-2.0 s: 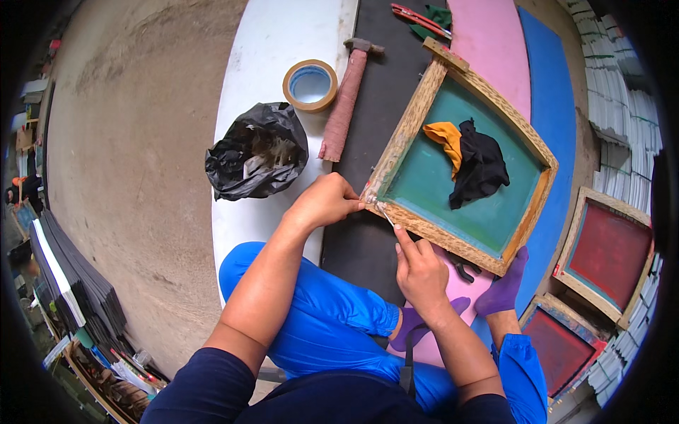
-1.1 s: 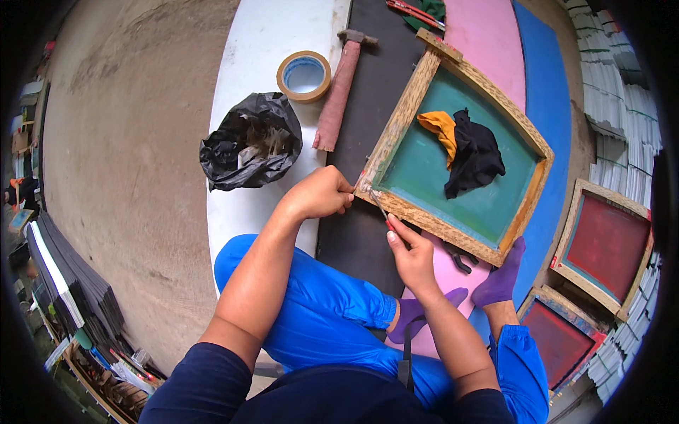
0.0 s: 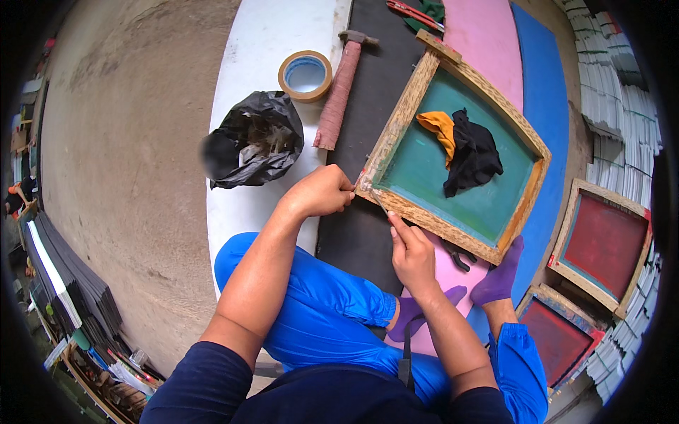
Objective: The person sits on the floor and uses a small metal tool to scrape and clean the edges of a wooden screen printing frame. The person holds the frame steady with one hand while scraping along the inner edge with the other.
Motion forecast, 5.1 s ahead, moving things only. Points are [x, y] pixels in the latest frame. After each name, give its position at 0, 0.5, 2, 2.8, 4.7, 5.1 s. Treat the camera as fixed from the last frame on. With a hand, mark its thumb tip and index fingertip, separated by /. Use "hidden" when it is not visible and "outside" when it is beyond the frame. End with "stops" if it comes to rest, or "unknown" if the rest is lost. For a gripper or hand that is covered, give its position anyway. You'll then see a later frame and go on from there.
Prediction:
red-handled screwdriver: [390, 217] [390, 217] [415, 237] [434, 255] [389, 224] [383, 212]
black-handled pliers: [457, 254] [457, 254] [457, 254] [454, 262] [344, 186] [344, 185]
left hand: [351, 195]/[348, 199] [350, 196]/[347, 200] [348, 188]/[340, 190] [352, 200]/[345, 196] [339, 195]/[329, 193] [339, 196]/[329, 193]
right hand: [395, 232]/[392, 214] [394, 229]/[391, 212] [412, 242]/[418, 235] [440, 259]/[444, 250] [391, 234]/[394, 218] [388, 236]/[384, 210]

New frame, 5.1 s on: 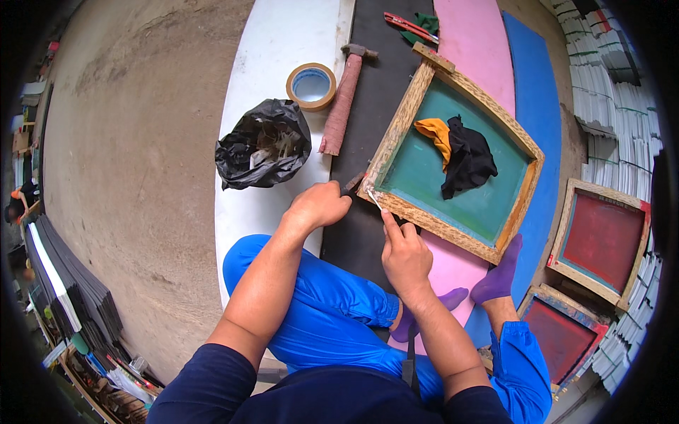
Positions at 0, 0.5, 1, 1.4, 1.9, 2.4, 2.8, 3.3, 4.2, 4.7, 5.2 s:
red-handled screwdriver: [384, 214] [382, 215] [382, 215] [381, 216] [380, 220] [382, 219] [390, 212] [388, 206] [384, 204] [384, 202] [383, 185]
left hand: [342, 199]/[332, 198] [342, 206]/[335, 209] [342, 206]/[335, 212] stops
right hand: [390, 237]/[386, 212] [386, 236]/[382, 214] [385, 230]/[384, 213] [384, 228]/[383, 212] [381, 228]/[379, 213] [389, 221]/[381, 210] [394, 226]/[393, 211] [392, 223]/[389, 204] [391, 222]/[385, 205] [394, 223]/[385, 201] [374, 200]/[391, 198]

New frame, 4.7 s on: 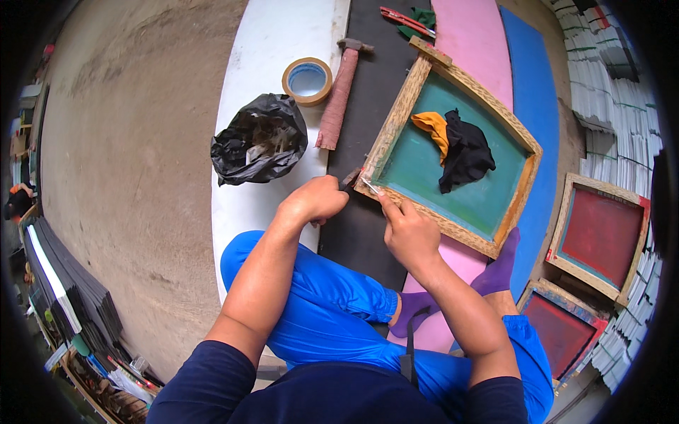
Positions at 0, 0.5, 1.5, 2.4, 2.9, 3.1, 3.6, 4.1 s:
red-handled screwdriver: [382, 196] [381, 180] [387, 195] stops
right hand: [391, 218]/[383, 195] [371, 195]/[389, 192] [395, 210]/[391, 192] stops

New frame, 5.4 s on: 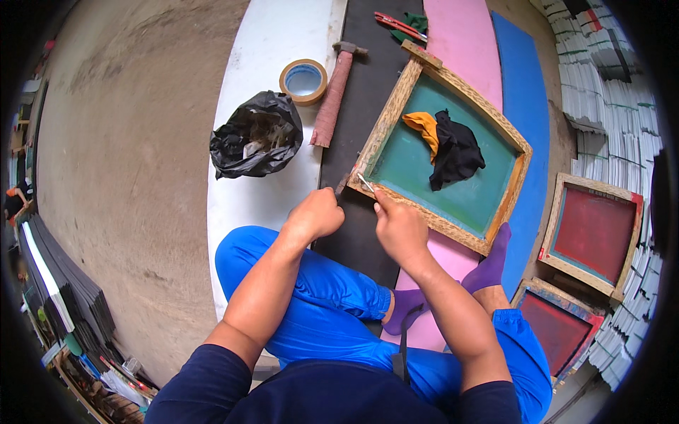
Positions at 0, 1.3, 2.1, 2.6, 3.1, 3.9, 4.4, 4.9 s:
left hand: [331, 210]/[328, 205] [323, 211]/[323, 218] [325, 210]/[325, 218] [328, 209]/[326, 219] [325, 211]/[324, 220] [323, 210]/[321, 213] [323, 209]/[322, 218] [325, 210]/[324, 219]
right hand: [378, 208]/[376, 191] [384, 197]/[377, 192] [383, 223]/[379, 197] [378, 210]/[376, 194] [376, 212]/[380, 199] [388, 214]/[387, 198] stops

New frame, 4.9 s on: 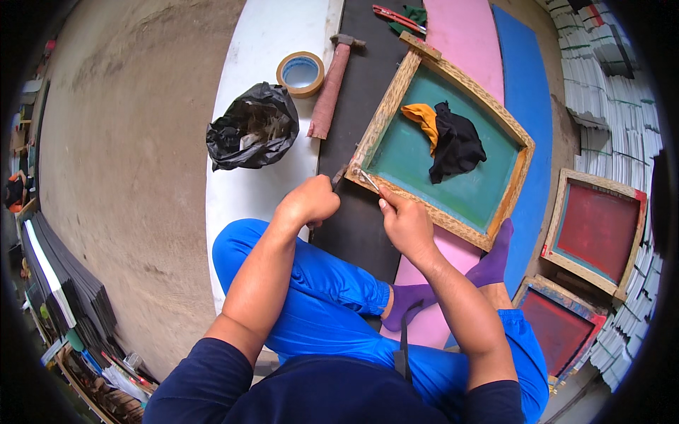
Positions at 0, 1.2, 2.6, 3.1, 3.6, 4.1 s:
red-handled screwdriver: [381, 192] [384, 194] [377, 180] stops
right hand: [383, 204]/[381, 188] [386, 198]/[382, 187] [384, 199]/[379, 176] [383, 191]/[379, 174] [384, 193]/[381, 176] [382, 187]/[382, 171]

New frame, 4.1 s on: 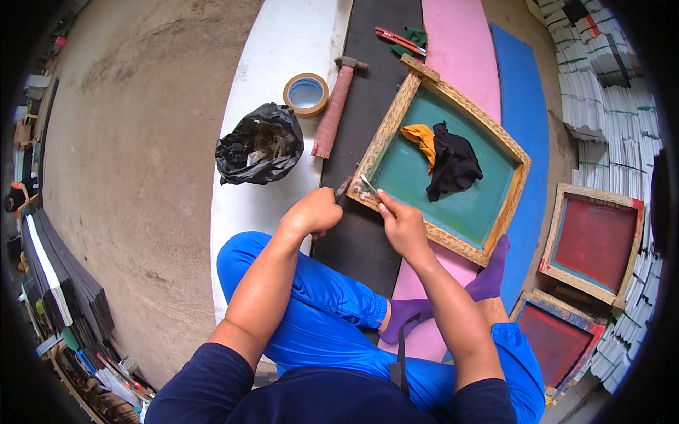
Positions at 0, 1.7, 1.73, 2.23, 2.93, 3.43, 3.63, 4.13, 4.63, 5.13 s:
red-handled screwdriver: [379, 196] [383, 190] [383, 191] [383, 192] [389, 182] [387, 182] [387, 181] [386, 183] [387, 184] [391, 175]
left hand: [328, 212]/[328, 220] [335, 207]/[333, 216] [335, 207]/[333, 216] [332, 207]/[331, 212] [335, 203]/[334, 205] stops
right hand: [382, 204]/[382, 189] [387, 201]/[387, 186] [386, 198]/[386, 184] [385, 197]/[381, 189] [391, 194]/[391, 179] [389, 196]/[389, 180] [390, 196]/[390, 178] [389, 193]/[388, 179] [391, 191]/[385, 183] [395, 185]/[393, 171]

